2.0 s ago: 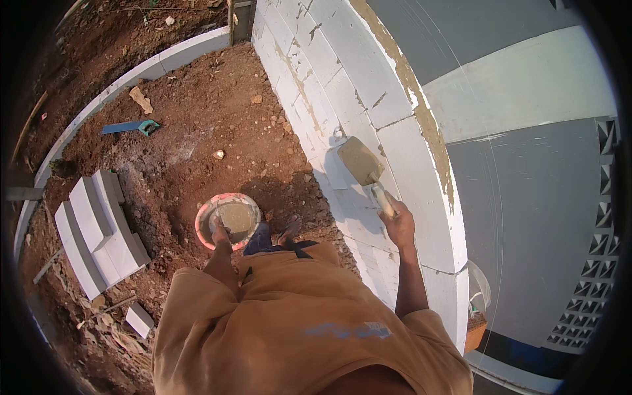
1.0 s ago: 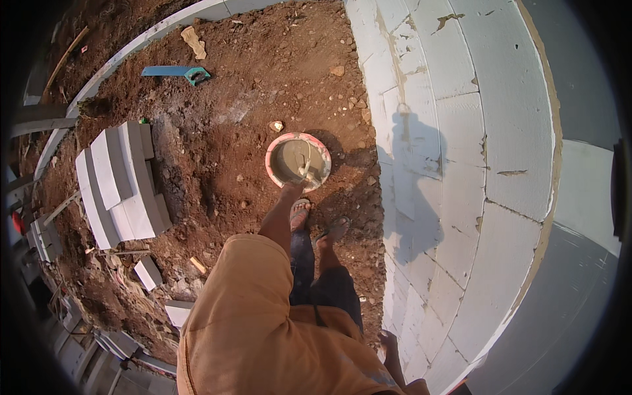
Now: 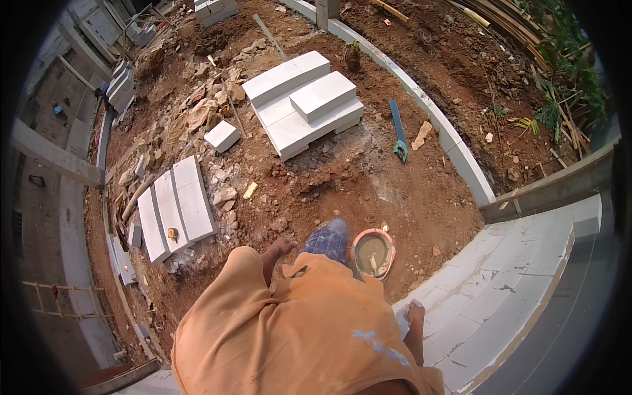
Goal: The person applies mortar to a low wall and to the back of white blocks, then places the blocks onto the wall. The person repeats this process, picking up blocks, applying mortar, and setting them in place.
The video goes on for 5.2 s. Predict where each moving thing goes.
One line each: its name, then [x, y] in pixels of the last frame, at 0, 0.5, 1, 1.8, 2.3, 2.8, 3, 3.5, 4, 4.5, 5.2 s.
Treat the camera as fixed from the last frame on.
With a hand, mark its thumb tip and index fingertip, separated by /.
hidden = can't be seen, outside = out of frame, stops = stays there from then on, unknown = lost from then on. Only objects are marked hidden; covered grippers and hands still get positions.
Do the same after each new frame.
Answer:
mortar trowel: [375, 265] [375, 265] [375, 265] [375, 265] [375, 265] [375, 265] [375, 265] [375, 265] [375, 265] [376, 258] [391, 257]
short white block: [323, 96] [323, 96] [323, 96] [256, 137] [246, 153] stops
long white block: [312, 126] [312, 126] [312, 126] [312, 126] [315, 124] [321, 130] [329, 144] [394, 181] [413, 179] [424, 194] [424, 195]
left hand: [297, 244]/[290, 246] [291, 209]/[291, 216] [278, 227]/[281, 233] [293, 172]/[294, 177] [280, 149]/[275, 160] [274, 142]/[264, 155] [278, 145]/[270, 156] [350, 174]/[340, 178] [407, 172]/[403, 169] [436, 187]/[440, 173] [431, 186]/[438, 174]
right hand: [412, 304]/[411, 301] [388, 232]/[387, 234] [357, 85]/[369, 86] [282, 132]/[287, 129] [356, 106]/[368, 107] [368, 108]/[366, 120] [388, 136]/[383, 146] [448, 187]/[448, 199] [409, 193]/[435, 194] [375, 265]/[377, 265] [370, 272]/[375, 276]

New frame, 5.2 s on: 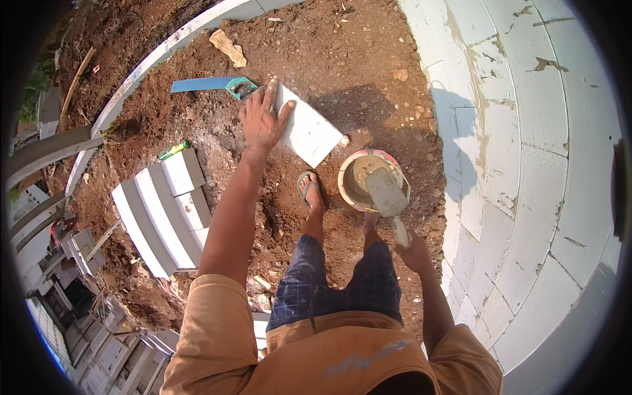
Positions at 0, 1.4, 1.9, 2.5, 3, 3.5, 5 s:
mortar trowel: [389, 200] [353, 177] [366, 173] [379, 181] hidden hidden hidden
long white block: [306, 128] [301, 118] [300, 120] [303, 156] hidden hidden hidden
left hand: [294, 104]/[274, 80] [265, 63]/[289, 75] [251, 60]/[279, 68] [256, 117]/[279, 116] unknown
right hand: [395, 247]/[403, 232] [354, 218]/[371, 195] [352, 196]/[376, 177] [319, 180]/[343, 147] unknown

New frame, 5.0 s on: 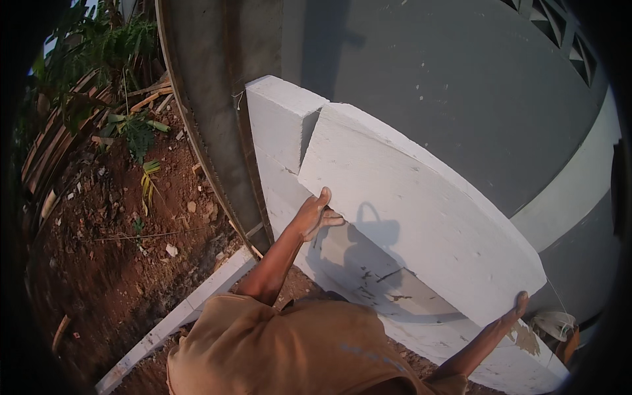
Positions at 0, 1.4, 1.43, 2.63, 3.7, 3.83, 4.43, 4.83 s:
long white block: [420, 207] [411, 204] [411, 204] [412, 223] [409, 213] [416, 216] [439, 229] [404, 233]
left hand: [324, 186]/[335, 198] [325, 195]/[323, 211] [326, 195]/[323, 212] [317, 190]/[313, 202] [336, 113]/[331, 101] [330, 112]/[326, 101] [320, 105]/[317, 97] [320, 109]/[316, 97]
right hand: [517, 290]/[521, 276] [512, 290]/[513, 275] [512, 290]/[513, 275] [507, 293]/[503, 273] [505, 306]/[499, 286] [518, 307]/[513, 282] [543, 291]/[530, 272] [537, 289]/[527, 264]

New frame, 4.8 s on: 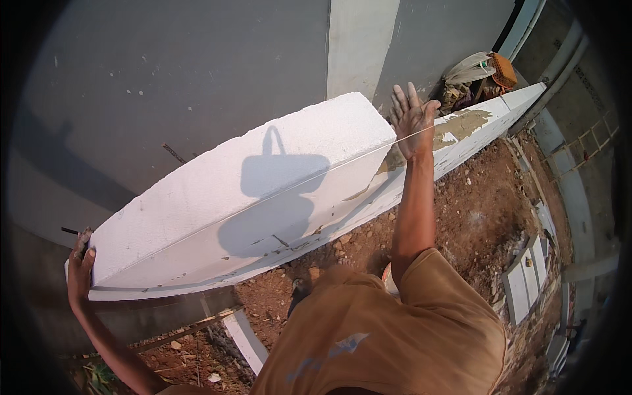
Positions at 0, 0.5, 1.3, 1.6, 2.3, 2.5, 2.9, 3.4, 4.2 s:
long white block: [252, 197] [249, 195] [226, 205] [219, 206] [219, 205] [223, 206] [232, 206] [227, 227] [213, 225]
left hand: [93, 248]/[86, 233] [96, 248]/[91, 234] [218, 173]/[193, 160] [219, 167]/[200, 161] [215, 172]/[195, 162] [214, 172]/[192, 161] [209, 178]/[182, 160] [102, 187]/[85, 147] [114, 210]/[103, 181]
right hand: [423, 100]/[383, 86] [414, 107]/[376, 87] [409, 95]/[362, 78] [430, 98]/[395, 79] [409, 102]/[368, 81] [405, 99]/[361, 79] [388, 142]/[378, 136] [242, 151]/[224, 42] [227, 176]/[217, 101]

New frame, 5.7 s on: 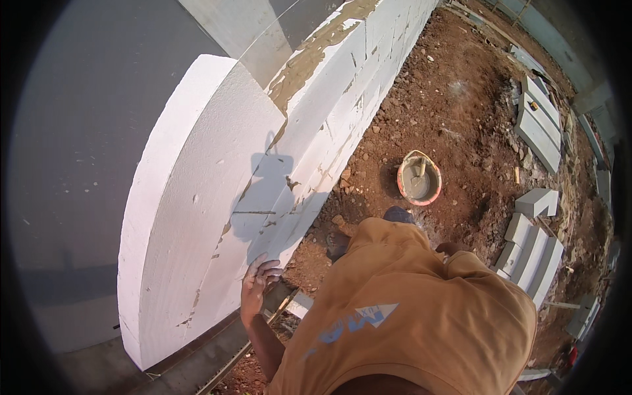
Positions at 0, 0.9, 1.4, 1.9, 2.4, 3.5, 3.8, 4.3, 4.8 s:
long white block: [528, 259] [528, 259] [528, 259] [528, 259] [522, 262] [538, 245] [555, 248] [560, 244] [557, 215]
left hand: [266, 283]/[266, 261] [410, 167]/[405, 169] [492, 164]/[486, 161] [514, 211]/[509, 208] [514, 229]/[509, 226] [522, 231]/[503, 234] [564, 237]/[554, 231] [565, 246]/[567, 231] [561, 212]/[544, 215]
right hand: [428, 252]/[430, 251] [459, 252]/[454, 256] [498, 282]/[494, 282] [495, 307]/[485, 315] [490, 295]/[478, 297] [522, 275]/[507, 284] [563, 271]/[554, 276] [564, 274]/[552, 274] [548, 249]/[542, 240]

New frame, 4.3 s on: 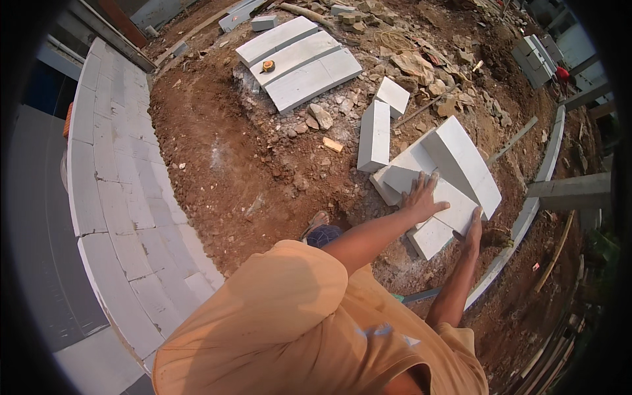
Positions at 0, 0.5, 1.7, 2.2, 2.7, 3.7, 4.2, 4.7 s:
mortar trowel: [274, 275] [274, 275] [274, 275] [276, 273] [277, 270] [306, 242] [302, 239] [268, 241]
long white block: [439, 200] [393, 215] [277, 202] [280, 183] [286, 161] [303, 222] [304, 226] [309, 226]
left hand: [446, 208]/[434, 174] [396, 196]/[384, 205] [285, 174]/[281, 190] [294, 163]/[291, 167] [307, 166]/[307, 169] [275, 212]/[312, 194] [278, 210]/[315, 196] [282, 208]/[317, 197]
right hand: [482, 209]/[468, 209] [424, 238]/[410, 231] [300, 217]/[292, 211] [280, 269]/[276, 268] [271, 268]/[270, 271] [285, 274]/[300, 267] [275, 261]/[290, 258] [241, 246]/[244, 243]

